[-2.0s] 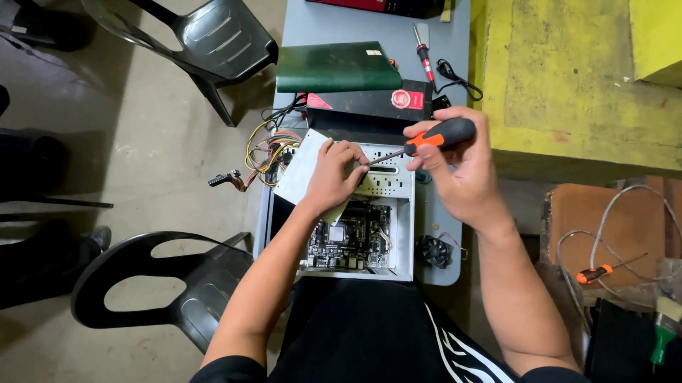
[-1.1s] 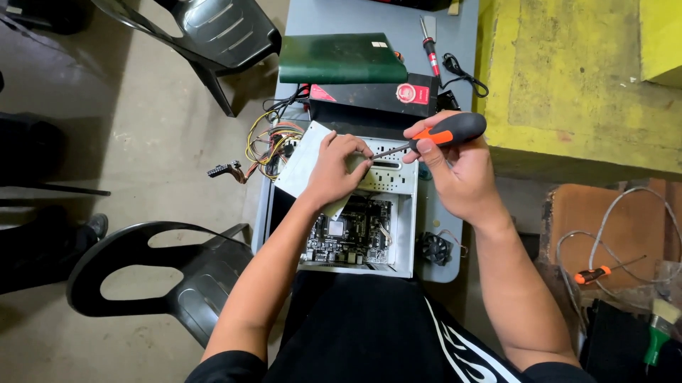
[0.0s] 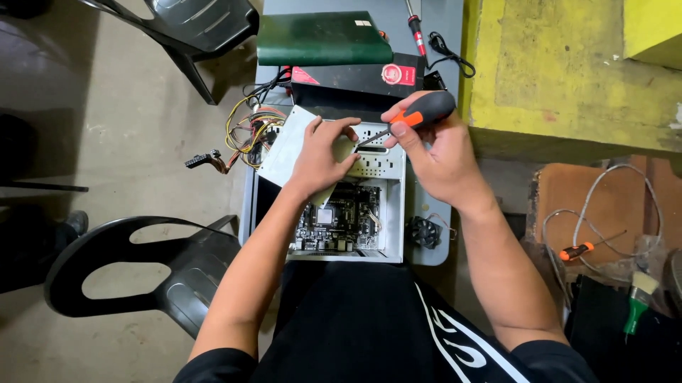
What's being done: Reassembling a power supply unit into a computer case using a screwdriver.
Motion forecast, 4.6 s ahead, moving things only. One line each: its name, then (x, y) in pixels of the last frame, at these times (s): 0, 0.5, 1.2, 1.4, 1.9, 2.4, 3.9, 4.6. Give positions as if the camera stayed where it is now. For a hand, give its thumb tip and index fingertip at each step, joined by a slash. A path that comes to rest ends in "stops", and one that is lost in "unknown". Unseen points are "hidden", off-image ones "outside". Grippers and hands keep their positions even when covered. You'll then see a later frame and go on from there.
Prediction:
large orange and black screwdriver: (412, 117) (403, 116) (398, 114) (397, 112) (400, 97) (397, 106) stops
left hand: (356, 158)/(360, 121) (356, 160)/(361, 118) (356, 161)/(361, 136) (358, 160)/(360, 140) (357, 160)/(358, 143) stops
right hand: (396, 123)/(398, 107) (389, 121)/(392, 105) (386, 120)/(389, 104) (383, 118)/(387, 102) (377, 108)/(417, 53) (387, 115)/(400, 77) (386, 128)/(400, 94) (384, 115)/(406, 87)

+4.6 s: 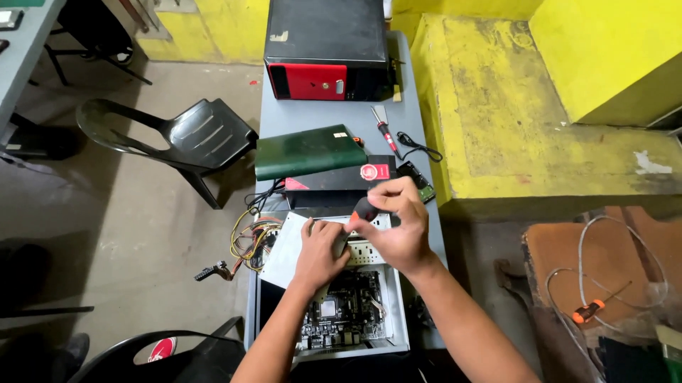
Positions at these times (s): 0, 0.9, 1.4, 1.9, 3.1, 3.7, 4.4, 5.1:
large orange and black screwdriver: (360, 214) (355, 222) (357, 229) (364, 222) (364, 215) (360, 223) (357, 223) (346, 235)
left hand: (347, 251)/(344, 238) (347, 250)/(343, 238) (347, 251)/(343, 238) (348, 251)/(344, 240) (348, 244)/(346, 241) (351, 242)/(348, 239) (314, 234)/(316, 218) (352, 240)/(349, 237)
right hand: (354, 224)/(368, 200) (355, 230)/(355, 214) (367, 232)/(344, 213) (375, 218)/(363, 214) (351, 222)/(350, 201) (356, 229)/(351, 203) (353, 227)/(369, 199) (351, 234)/(340, 217)

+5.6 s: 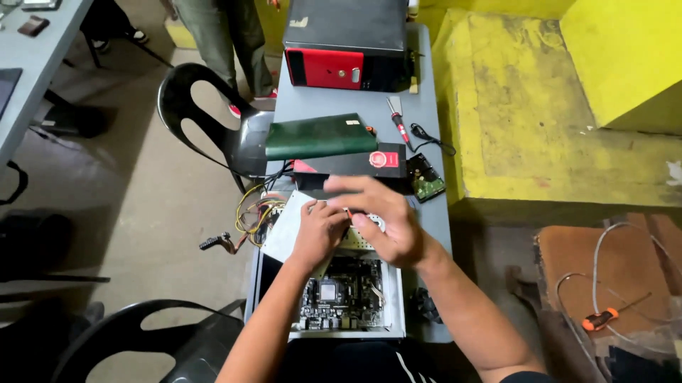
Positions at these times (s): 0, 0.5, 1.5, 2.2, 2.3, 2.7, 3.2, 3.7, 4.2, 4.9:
large orange and black screwdriver: (352, 212) (351, 207) (344, 192) (348, 205) (352, 205) (358, 204) (357, 201) (354, 199) (350, 205) (559, 252)
right hand: (355, 214)/(331, 196) (360, 208)/(331, 188) (340, 204)/(349, 188) (345, 204)/(336, 186) (353, 202)/(344, 184) (357, 205)/(352, 185) (356, 207)/(353, 185) (357, 199)/(354, 178) (345, 208)/(351, 183) (556, 242)/(606, 245)

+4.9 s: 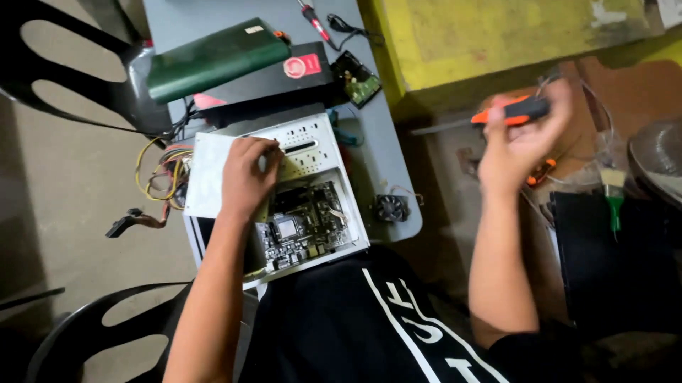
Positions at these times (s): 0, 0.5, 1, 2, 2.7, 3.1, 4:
large orange and black screwdriver: (499, 114) (427, 159) (424, 157) (438, 131) (432, 137) (413, 134) (304, 152)
small metal screw: hidden hidden (365, 159) (297, 130) (295, 138) (261, 144) hidden
left hand: (279, 153)/(278, 146) (277, 151)/(277, 151) (276, 152)/(273, 149) (268, 136)/(286, 121) (264, 137)/(271, 130) (228, 145)/(263, 131) (191, 208)/(189, 205)
right hand: (494, 104)/(544, 91) (423, 159)/(439, 151) (423, 156)/(440, 148) (462, 131)/(469, 115) (455, 135)/(461, 120) (439, 131)/(443, 116) (312, 152)/(329, 124)

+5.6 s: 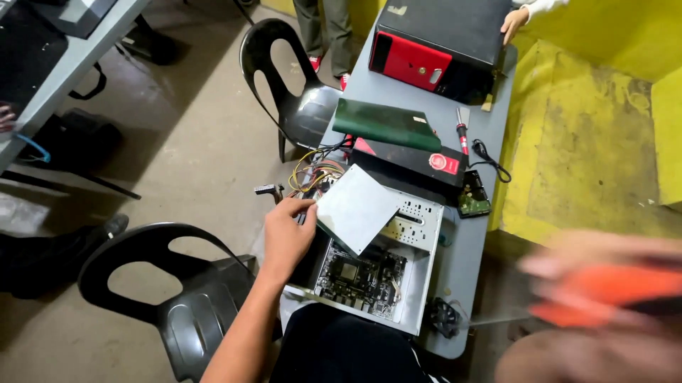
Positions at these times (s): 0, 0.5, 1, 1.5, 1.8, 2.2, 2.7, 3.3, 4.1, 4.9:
large orange and black screwdriver: hidden (385, 252) (383, 239) (409, 216) (435, 208) (375, 204) (353, 198) (358, 193) (363, 191) (372, 191)
left hand: (314, 208)/(318, 206) (355, 241)/(360, 230) (344, 238)/(354, 227) (318, 185)/(320, 180) (308, 195)/(307, 191) (314, 205)/(316, 200) stops

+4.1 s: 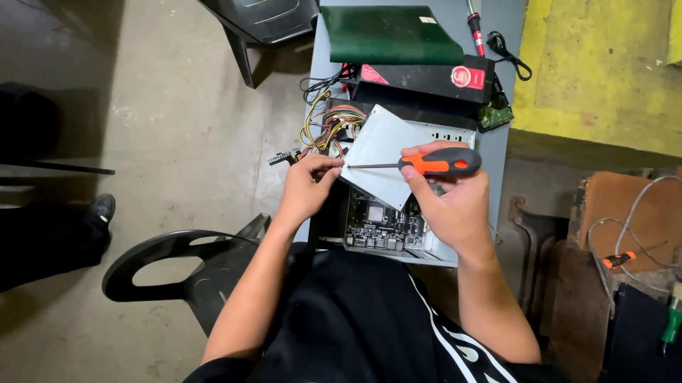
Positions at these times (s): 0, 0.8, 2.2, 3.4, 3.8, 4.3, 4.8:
large orange and black screwdriver: (426, 164) (440, 163) (433, 162) (412, 153) (444, 149) (453, 151) (454, 167)
small metal screw: (345, 165) (348, 165) (346, 167) (346, 166) (344, 166) (342, 171) (344, 183)
left hand: (338, 171)/(343, 160) (345, 169)/(348, 161) (351, 173)/(345, 149) (344, 168)/(339, 144) (341, 169)/(326, 136) (338, 175)/(327, 140) (338, 186)/(334, 147)
right hand: (406, 168)/(422, 151) (420, 168)/(437, 149) (410, 162)/(430, 150) (388, 157)/(411, 144) (419, 151)/(440, 136) (430, 153)/(450, 138) (433, 174)/(449, 153)

